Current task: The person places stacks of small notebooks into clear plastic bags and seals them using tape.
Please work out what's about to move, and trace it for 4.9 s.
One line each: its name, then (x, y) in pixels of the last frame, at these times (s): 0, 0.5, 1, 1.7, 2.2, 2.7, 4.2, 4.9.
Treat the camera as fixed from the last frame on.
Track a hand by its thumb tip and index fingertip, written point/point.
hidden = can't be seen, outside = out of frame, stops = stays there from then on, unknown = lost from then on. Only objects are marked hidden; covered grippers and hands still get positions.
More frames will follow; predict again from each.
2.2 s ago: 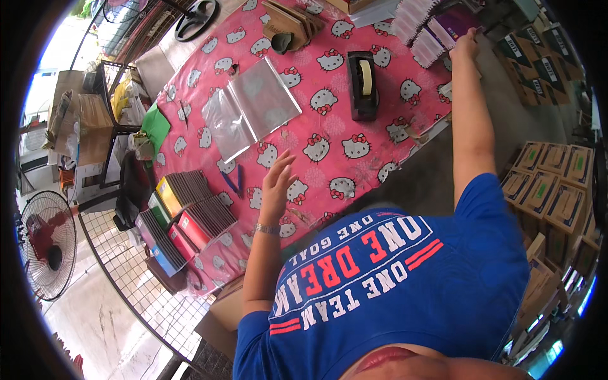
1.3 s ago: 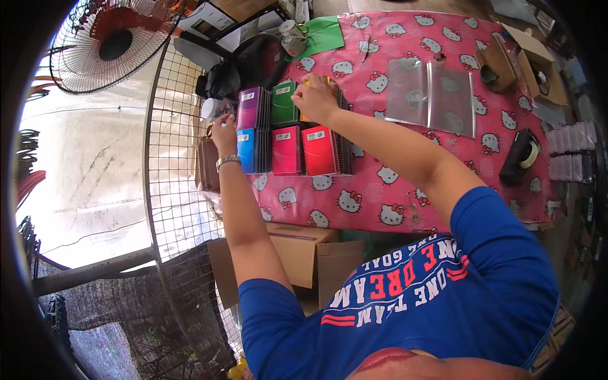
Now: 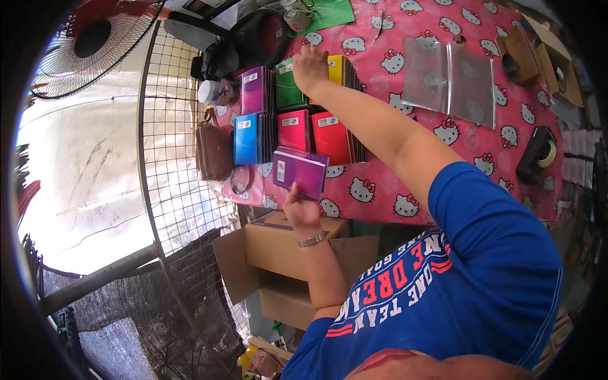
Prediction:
stack of small spiral notebooks: (300, 172) (313, 187) (308, 195) (300, 209) (306, 198) (304, 220) (388, 197) (454, 153)
red spiral notebook: (331, 137) (331, 137) (331, 137) (330, 138) (310, 189) (318, 218) (346, 126) (393, 107)
left hand: (290, 185)/(287, 172) (296, 198)/(296, 184) (305, 195)/(301, 184) (301, 206)/(298, 194) (297, 222)/(310, 200) (309, 214)/(312, 202) (338, 200)/(347, 180) (426, 180)/(412, 147)
right hand: (292, 74)/(297, 63) (271, 70)/(279, 60) (331, 84)/(346, 68) (329, 125)/(327, 101) (306, 232)/(294, 228) (282, 126)/(280, 108) (367, 177)/(370, 146) (431, 180)/(438, 148)

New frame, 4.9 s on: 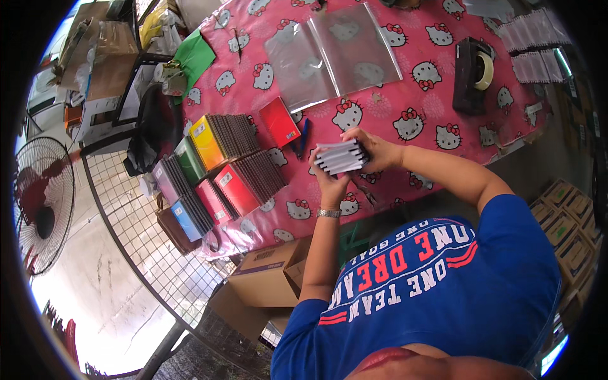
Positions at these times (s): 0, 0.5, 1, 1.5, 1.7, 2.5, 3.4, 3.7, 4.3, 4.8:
stack of small spiral notebooks: (340, 157) (346, 164) (333, 174) (330, 170) (330, 169) (436, 123) (433, 122) (465, 113) (371, 136) (374, 139)
clear plastic bag: (299, 68) (299, 68) (299, 68) (299, 68) (299, 68) (299, 68) (306, 63) (362, 115) (375, 165) (380, 139)
left hand: (352, 172)/(321, 148) (356, 169)/(334, 149) (354, 166)/(344, 145) (347, 167)/(326, 146) (346, 166)/(329, 144) (378, 74)/(368, 73) (305, 53)/(305, 49) (377, 160)/(377, 156) (398, 190)/(398, 180) (377, 168)/(378, 165)
right hand: (357, 169)/(347, 136) (357, 169)/(351, 141) (342, 186)/(331, 146) (342, 171)/(329, 145) (339, 167)/(327, 144) (438, 124)/(442, 112) (436, 124)/(440, 112) (453, 123)/(479, 101) (371, 123)/(393, 112) (380, 143)/(386, 116)

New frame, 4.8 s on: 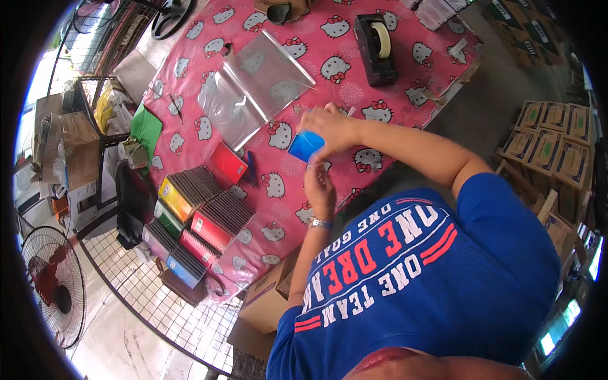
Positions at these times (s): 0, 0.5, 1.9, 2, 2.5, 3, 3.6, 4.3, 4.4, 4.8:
stack of small spiral notebooks: (308, 144) (314, 143) (316, 129) (315, 129) (311, 134) (315, 132) (318, 139) (311, 140) (318, 136) (321, 144)
clear plastic bag: (318, 142) (315, 141) (320, 122) (319, 122) (307, 133) (318, 125) (317, 139) (312, 133) (318, 130) (311, 136)
left hand: (323, 169)/(323, 165) (311, 149)/(301, 148) (307, 144)/(301, 142) (308, 145)/(304, 145) (311, 146)/(305, 143) (324, 157)/(307, 142) (323, 159)/(310, 146) (283, 137)/(282, 142) (288, 136)/(291, 142) (290, 141)/(285, 139)
right hand: (314, 146)/(312, 120) (323, 132)/(320, 131) (332, 166)/(323, 148) (328, 176)/(315, 152) (312, 101)/(317, 85) (389, 67)/(388, 72) (313, 142)/(318, 136) (318, 155)/(318, 162) (326, 143)/(323, 160) (334, 123)/(335, 117)

